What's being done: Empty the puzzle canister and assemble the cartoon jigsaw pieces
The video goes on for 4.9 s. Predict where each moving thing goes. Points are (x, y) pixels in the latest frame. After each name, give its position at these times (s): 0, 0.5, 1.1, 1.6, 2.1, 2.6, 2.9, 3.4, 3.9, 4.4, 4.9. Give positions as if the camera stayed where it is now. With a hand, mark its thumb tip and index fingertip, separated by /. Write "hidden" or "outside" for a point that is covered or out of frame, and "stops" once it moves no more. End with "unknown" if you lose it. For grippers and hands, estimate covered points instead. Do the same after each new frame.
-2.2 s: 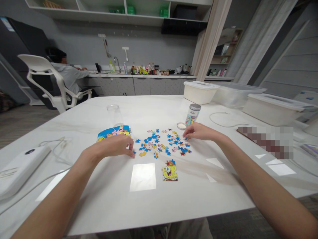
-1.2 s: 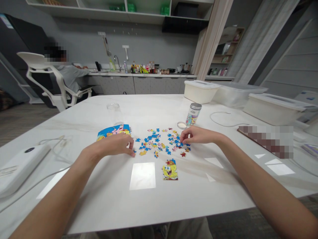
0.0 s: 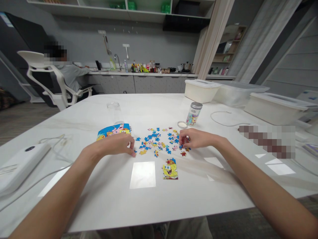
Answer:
multicolored jigsaw piece: hidden hidden hidden hidden hidden hidden hidden hidden (175, 149) (185, 161) (185, 161)
pink and blue jigsaw piece: hidden hidden (175, 148) (175, 148) (175, 147) (172, 147) (165, 157) (165, 149) (168, 149) (171, 149) (174, 149)
left hand: (134, 154)/(130, 152) (142, 150)/(134, 150) (137, 147)/(131, 151) (138, 148)/(132, 151) (139, 149)/(133, 152) (141, 150)/(133, 153) (145, 152)/(139, 154) (147, 154)/(141, 157) (145, 152)/(139, 155) (144, 151)/(138, 154) (140, 136)/(140, 137)
right hand: (183, 148)/(182, 146) (180, 147)/(177, 150) (179, 142)/(175, 142) (174, 143)/(171, 142) (177, 145)/(175, 144) (174, 147)/(171, 147) (167, 156)/(163, 158) (168, 149)/(164, 150) (177, 152)/(176, 152) (181, 159)/(176, 157) (182, 150)/(179, 148)

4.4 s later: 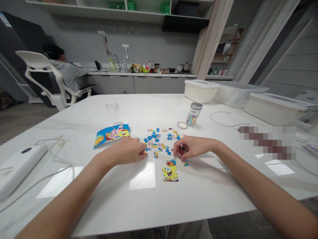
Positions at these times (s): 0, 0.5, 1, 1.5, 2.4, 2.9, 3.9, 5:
pink and yellow jigsaw piece: (150, 130) (150, 130) (149, 131) (144, 133) (161, 143) (161, 146) (163, 148) (164, 151)
left hand: (144, 153)/(138, 155) (140, 137)/(140, 138) (147, 137)/(150, 136) (145, 134)/(146, 136) (161, 143)/(156, 137) (162, 145)/(156, 138) (164, 149)/(158, 141) (164, 151)/(160, 144)
right hand: (182, 160)/(176, 158) (182, 151)/(178, 149) (183, 151)/(179, 150) (180, 149)/(178, 150) (166, 148)/(164, 148) (164, 150)/(165, 149) (165, 154)/(165, 154) (163, 154)/(164, 146)

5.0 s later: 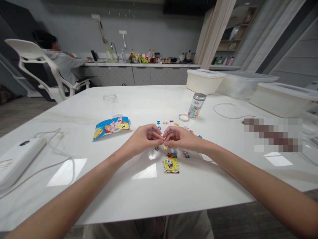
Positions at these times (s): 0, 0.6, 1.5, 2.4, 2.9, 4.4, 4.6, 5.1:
pink and yellow jigsaw piece: (164, 143) (164, 147) (165, 153) (165, 148) (164, 152) (165, 158) stops
left hand: (165, 143)/(161, 136) (163, 152)/(164, 145) (162, 157)/(165, 153) (166, 150)/(162, 140) (162, 159)/(158, 158) (157, 170)/(165, 176) (158, 170)/(164, 176) (160, 165)/(167, 166)
right hand: (163, 146)/(164, 139) (168, 148)/(167, 147) (168, 147)/(166, 147) (165, 154)/(168, 144) (166, 154)/(163, 152) (166, 155)/(164, 155) (167, 154)/(164, 156) (166, 144)/(164, 147)

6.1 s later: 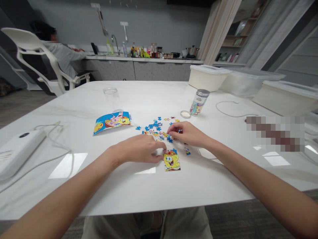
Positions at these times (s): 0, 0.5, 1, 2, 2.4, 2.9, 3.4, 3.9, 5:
multicolored jigsaw piece: (187, 151) (187, 151) (187, 151) (187, 151) (187, 151) (187, 151) (187, 151) (187, 151) (180, 139)
left hand: (159, 156)/(163, 154) (155, 152)/(160, 144) (146, 141)/(143, 143) (139, 142)/(138, 133) (155, 135)/(158, 126) (158, 138)/(161, 129) (159, 138)/(161, 129) (159, 138)/(159, 127) (157, 134)/(154, 124)
right hand: (170, 133)/(168, 136) (189, 114)/(186, 116) (194, 121)/(190, 123) (174, 132)/(167, 127) (170, 133)/(162, 125) (176, 120)/(169, 115) (185, 114)/(179, 120) (183, 118)/(178, 124) (181, 145)/(180, 140)

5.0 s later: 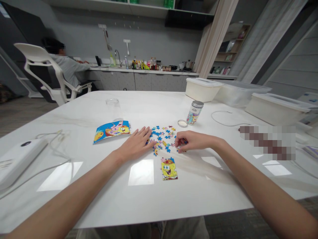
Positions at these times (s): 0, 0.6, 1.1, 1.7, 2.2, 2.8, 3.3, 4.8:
left hand: (156, 143)/(153, 132) (139, 135)/(141, 137) (144, 137)/(145, 139) (145, 139)/(146, 139) (141, 137)/(145, 139) (150, 136)/(151, 137) (159, 143)/(158, 143) (156, 151)/(155, 151)
right hand: (179, 153)/(177, 149) (181, 138)/(176, 141) (172, 139)/(168, 141) (171, 142)/(166, 144) (171, 142)/(166, 145) (166, 141)/(162, 139) (166, 140)/(165, 143) (173, 140)/(168, 140)

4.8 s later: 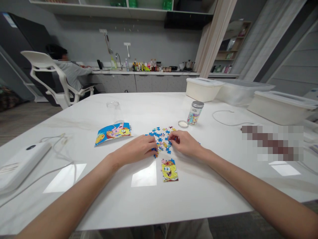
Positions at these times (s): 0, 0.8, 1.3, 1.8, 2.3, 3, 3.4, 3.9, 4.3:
blue and pink jigsaw piece: hidden hidden (171, 129) (184, 123) (161, 143) (165, 144) (161, 148) (163, 155) (161, 154)
left hand: (156, 153)/(155, 153) (155, 148)/(155, 151) (152, 149)/(157, 147) (152, 148)/(155, 146) (159, 144)/(155, 141) (147, 138)/(147, 141) (155, 156)/(150, 155) (160, 154)/(160, 154) (160, 151)/(160, 153)
right hand: (173, 141)/(168, 142) (173, 142)/(169, 144) (174, 131)/(171, 131) (187, 128)/(184, 121) (161, 146)/(161, 147) (163, 143)/(166, 141) (163, 149)/(160, 149) (162, 152)/(161, 149) (162, 152)/(162, 148)

